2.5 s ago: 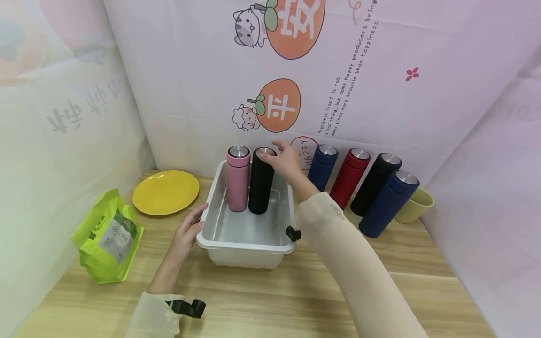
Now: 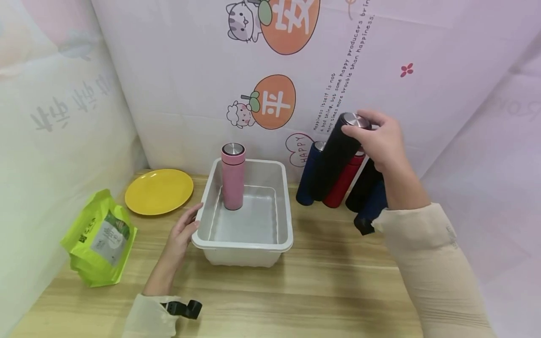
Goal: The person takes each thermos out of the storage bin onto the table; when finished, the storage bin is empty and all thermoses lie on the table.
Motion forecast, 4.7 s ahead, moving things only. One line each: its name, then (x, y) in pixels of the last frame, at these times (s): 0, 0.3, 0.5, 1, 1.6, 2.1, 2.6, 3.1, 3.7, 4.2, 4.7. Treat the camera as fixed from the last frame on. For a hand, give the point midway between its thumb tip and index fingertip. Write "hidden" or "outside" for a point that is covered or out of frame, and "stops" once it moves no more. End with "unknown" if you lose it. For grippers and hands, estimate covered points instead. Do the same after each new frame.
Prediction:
black thermos: (335, 158) (346, 176) (352, 186) (350, 198) (352, 199) (351, 199) (364, 195) stops
right hand: (356, 117) (366, 141) (370, 153) (369, 166) (368, 168) (366, 165) (360, 142) (316, 131) (263, 144) (242, 148) (236, 150)

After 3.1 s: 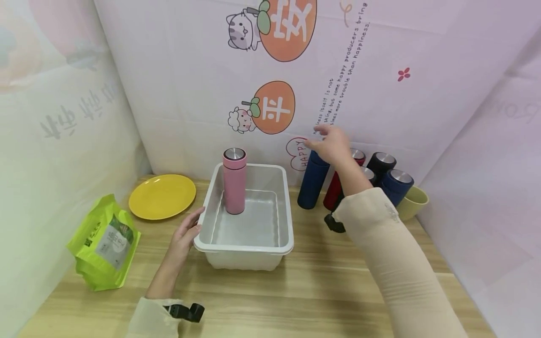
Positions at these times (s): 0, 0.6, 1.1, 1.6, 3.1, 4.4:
pink thermos: (235, 181) (235, 181) (235, 181) (235, 182) (273, 146) (320, 191)
right hand: (315, 135) (263, 148) (243, 152) (237, 154) (284, 106) (334, 161)

